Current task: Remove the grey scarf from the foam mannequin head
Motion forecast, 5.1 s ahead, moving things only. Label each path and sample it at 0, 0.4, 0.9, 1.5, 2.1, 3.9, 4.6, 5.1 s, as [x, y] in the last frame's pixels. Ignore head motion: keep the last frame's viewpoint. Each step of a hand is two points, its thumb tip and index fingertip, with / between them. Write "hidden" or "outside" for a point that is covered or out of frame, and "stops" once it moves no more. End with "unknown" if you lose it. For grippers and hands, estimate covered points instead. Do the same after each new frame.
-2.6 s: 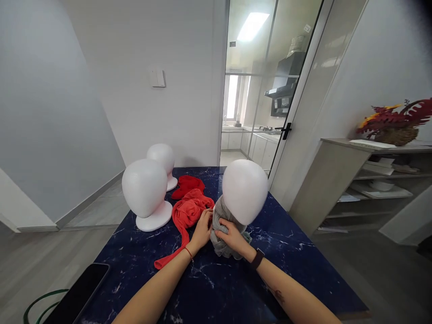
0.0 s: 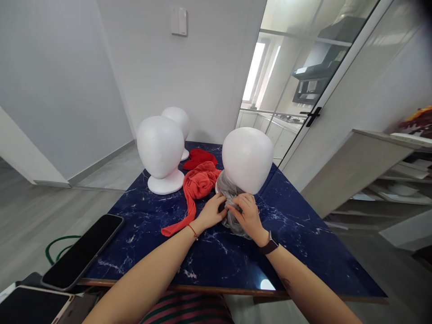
grey scarf: [231, 206] [232, 204] [222, 218] [224, 218] [226, 209] [224, 212] [225, 214] [228, 213]
right hand: [229, 205]/[231, 206] [226, 207]/[228, 205] [227, 212]/[223, 201] [235, 197]/[234, 193] [258, 191]/[254, 202] [236, 192]/[238, 185] [237, 190]/[240, 183] [232, 190]/[236, 185]

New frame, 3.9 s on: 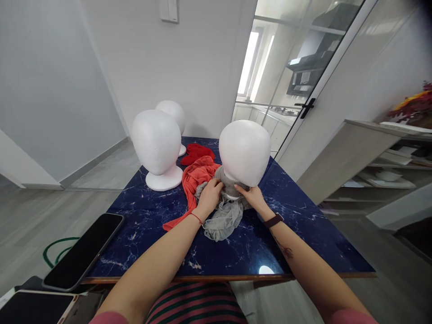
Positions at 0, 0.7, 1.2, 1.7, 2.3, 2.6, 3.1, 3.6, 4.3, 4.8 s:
white foam mannequin head: [244, 159] [244, 159] [242, 159] [261, 156] [288, 150] [305, 148] [335, 151] [353, 144] [286, 152] [322, 149]
grey scarf: [225, 205] [225, 207] [228, 206] [224, 205] [241, 194] [246, 191] [251, 189] [237, 189] [233, 204] [238, 200]
left hand: [221, 189]/[225, 186] [224, 199]/[225, 187] [229, 200]/[232, 201] [237, 213]/[236, 213] [240, 200]/[237, 192] [233, 194]/[229, 187] [234, 198]/[229, 204] [192, 177]/[193, 172] [225, 196]/[230, 189] [226, 197]/[218, 202]

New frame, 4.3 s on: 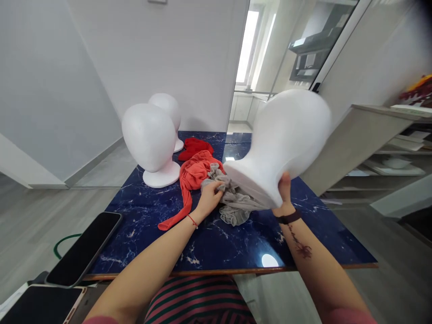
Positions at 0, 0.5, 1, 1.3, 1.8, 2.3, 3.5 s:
white foam mannequin head: [285, 144] [324, 140] [323, 141] [333, 140] [202, 166] hidden [129, 184]
grey scarf: [232, 199] [236, 195] [236, 195] [222, 192] [221, 202] stops
coral scarf: [196, 171] [196, 171] [196, 171] [196, 171] [196, 171] [196, 171] [195, 184]
left hand: [223, 191]/[228, 184] [224, 192]/[217, 197] [233, 206]/[230, 194] [214, 198]/[214, 189] [181, 239]/[186, 220] [122, 284]/[122, 255] [151, 242]/[137, 229]
right hand: [286, 170]/[271, 165] [298, 160]/[295, 155] [280, 162]/[284, 159] [272, 168]/[280, 162] [165, 221]/[181, 195] unknown

